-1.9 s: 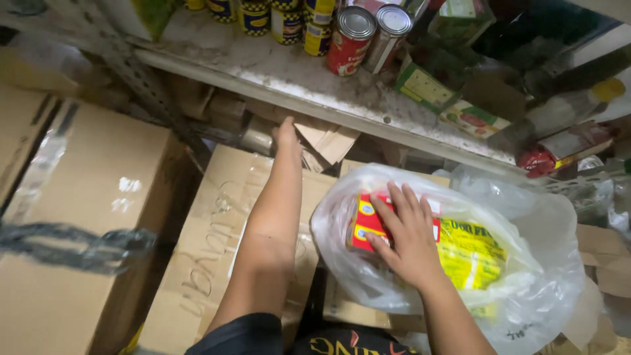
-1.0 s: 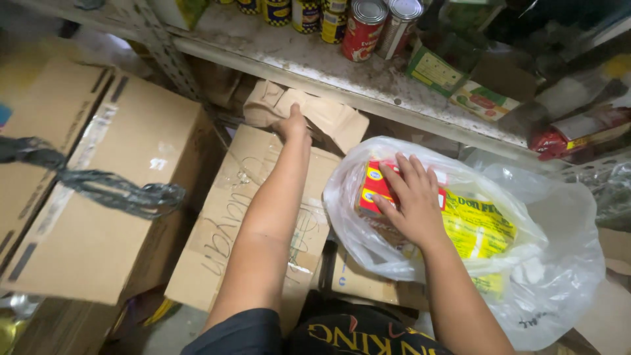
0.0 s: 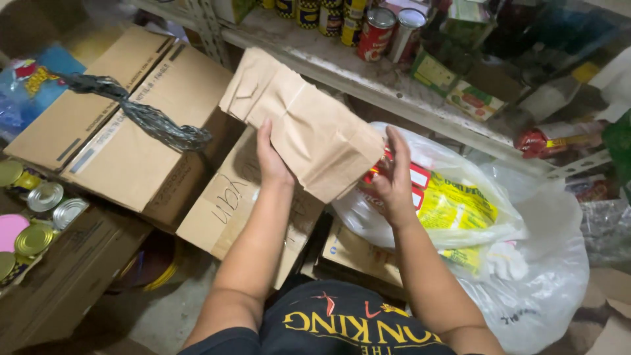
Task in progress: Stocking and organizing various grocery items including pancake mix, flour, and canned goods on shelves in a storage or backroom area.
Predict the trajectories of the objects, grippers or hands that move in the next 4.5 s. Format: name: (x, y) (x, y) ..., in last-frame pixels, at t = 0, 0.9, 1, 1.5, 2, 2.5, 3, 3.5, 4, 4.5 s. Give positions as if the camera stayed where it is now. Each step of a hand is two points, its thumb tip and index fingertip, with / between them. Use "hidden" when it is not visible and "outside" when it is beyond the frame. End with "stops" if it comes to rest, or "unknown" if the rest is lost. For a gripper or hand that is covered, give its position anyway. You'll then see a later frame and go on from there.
tied bundle of brown paper bags: (301, 123) (318, 144) (321, 142) (339, 146) (351, 155) (379, 158) (400, 166) (400, 172) stops
left hand: (266, 121)/(286, 107) (317, 155)/(305, 133) (320, 155)/(316, 137) (341, 163)/(328, 134) (340, 161)/(349, 148) (374, 163)/(369, 137) (404, 141)/(410, 121) (423, 155)/(423, 136) (425, 149)/(418, 139) (423, 142)/(415, 132)
right hand: (381, 175)/(388, 132) (366, 186)/(383, 145) (358, 188)/(385, 142) (370, 185)/(386, 160) (404, 158)/(404, 144) (411, 161)/(417, 153) (416, 169)/(436, 155) (415, 170)/(435, 154) (415, 172)/(434, 155) (419, 179)/(435, 162)

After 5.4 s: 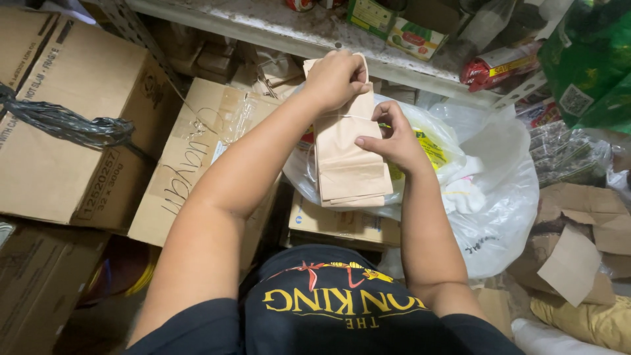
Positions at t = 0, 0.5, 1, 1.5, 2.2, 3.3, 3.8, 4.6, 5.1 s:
tied bundle of brown paper bags: (347, 133) (353, 129) (359, 129) (362, 129) (491, 119) (427, 148) (413, 146) (415, 154) (414, 159)
translucent plastic bag of groceries: (399, 163) (399, 163) (399, 163) (399, 163) (361, 148) (384, 138) (392, 137) (410, 158) (402, 159)
left hand: (367, 88)/(356, 81) (318, 89)/(312, 85) (338, 141)/(322, 121) (339, 144)/(324, 131) (308, 116)/(311, 106) (392, 87)/(423, 50) (359, 194)/(364, 191) (398, 249)/(405, 239) (402, 244)/(403, 234)
right hand: (359, 141)/(374, 117) (373, 136)/(385, 113) (385, 128)/(391, 111) (388, 129)/(394, 112) (522, 142)/(495, 115) (456, 129)/(432, 126) (443, 131)/(431, 124) (445, 134)/(440, 120) (451, 194)/(456, 169)

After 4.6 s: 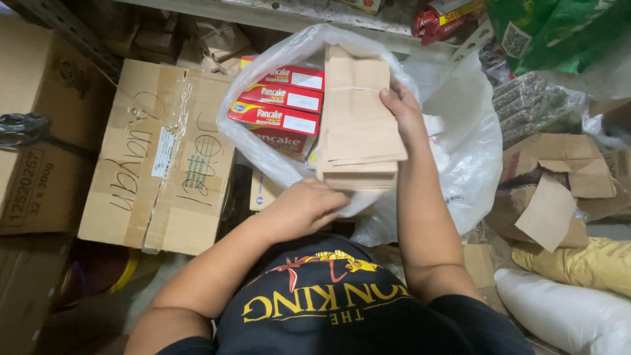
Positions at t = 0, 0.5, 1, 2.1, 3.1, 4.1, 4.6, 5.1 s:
thick tied bundle of brown paper bags: (219, 44) (219, 44) (219, 44) (219, 44) (241, 63) (239, 54) (218, 51) (172, 66)
translucent plastic bag of groceries: (320, 118) (327, 122) (327, 121) (319, 119) (318, 102) (321, 117) stops
left hand: (337, 216)/(343, 206) (345, 211)/(347, 200) (339, 208)/(342, 197) (222, 112)/(220, 99) (223, 42)/(234, 46) (209, 33)/(224, 35) (184, 33)/(199, 38) (156, 89)/(162, 92)
right hand: (384, 90)/(382, 76) (392, 154)/(397, 127) (404, 191)/(431, 155) (318, 127)/(322, 96) (226, 122)/(213, 90) (229, 123)/(215, 92) (235, 134)/(219, 95) (245, 130)/(254, 81)

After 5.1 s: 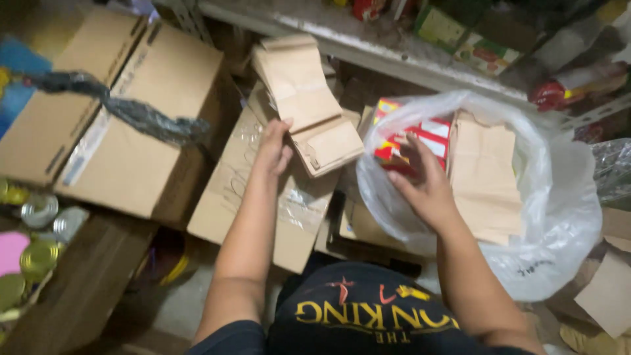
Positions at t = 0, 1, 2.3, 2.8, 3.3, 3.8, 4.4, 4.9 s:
thick tied bundle of brown paper bags: (306, 104) (489, 175) (526, 185) (471, 174) (460, 173) (453, 168) (461, 170) (458, 180)
left hand: (289, 122)/(288, 123) (469, 187)/(455, 153) (474, 183)/(473, 173) (438, 171)/(436, 162) (428, 162)/(425, 153) (400, 167)/(406, 165) (413, 171)/(414, 164) (413, 192)/(417, 172)
right hand: (390, 180)/(409, 138) (514, 190)/(482, 154) (526, 195)/(532, 157) (529, 144)/(514, 120) (508, 150)/(502, 127) (505, 150)/(503, 129) (503, 161)/(501, 135) (510, 158)/(501, 134)

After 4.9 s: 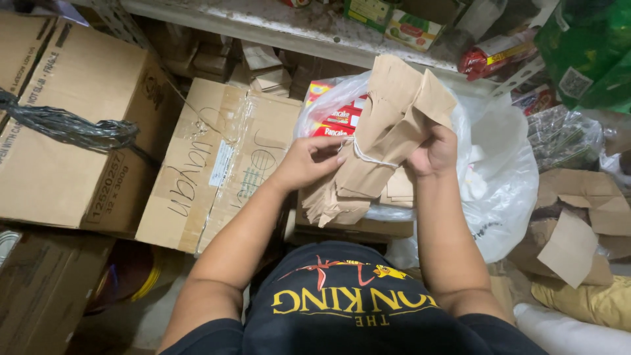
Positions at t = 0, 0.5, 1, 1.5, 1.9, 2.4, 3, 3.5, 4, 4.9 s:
thick tied bundle of brown paper bags: (380, 143) (394, 126) (394, 118) (405, 119) (398, 121) (414, 111) (446, 116) (449, 124) (440, 132) (443, 112)
left hand: (342, 161)/(346, 141) (306, 163)/(317, 124) (290, 148)/(289, 120) (352, 164)/(282, 121) (339, 151)/(284, 113) (345, 165)/(314, 125) (371, 126)/(391, 84) (425, 132)/(426, 98) (419, 147)/(412, 127) (378, 155)/(376, 78)
right hand: (429, 116)/(419, 93) (455, 109)/(449, 83) (466, 107)/(460, 82) (471, 111)/(466, 85) (462, 111)/(456, 85) (434, 123)/(431, 102) (449, 121)/(422, 98) (444, 119)/(415, 110) (436, 121)/(410, 111) (481, 103)/(465, 81)

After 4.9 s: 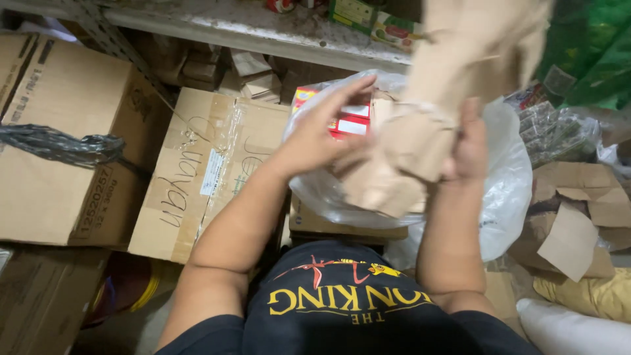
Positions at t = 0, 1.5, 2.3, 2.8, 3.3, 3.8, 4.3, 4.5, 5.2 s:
thick tied bundle of brown paper bags: (434, 108) (340, 107) (347, 130) stops
translucent plastic bag of groceries: (360, 150) (364, 142) (359, 128) (372, 117) (346, 119) (389, 132) (391, 124) (376, 124) (364, 137)
left hand: (371, 154)/(367, 77) (300, 170)/(309, 162) (289, 84)/(282, 80) (295, 23)/(277, 19) (170, 13)/(158, 31) (144, 62)/(126, 20) (314, 92)/(301, 50) (257, 58)/(267, 56) (255, 102)/(242, 73)
right hand: (471, 99)/(455, 78) (375, 93)/(373, 89) (426, 116)/(447, 97) (466, 83)/(476, 73) (484, 120)/(493, 90) outside (445, 148)/(464, 118) (496, 132)/(498, 117) (466, 187)/(511, 151)

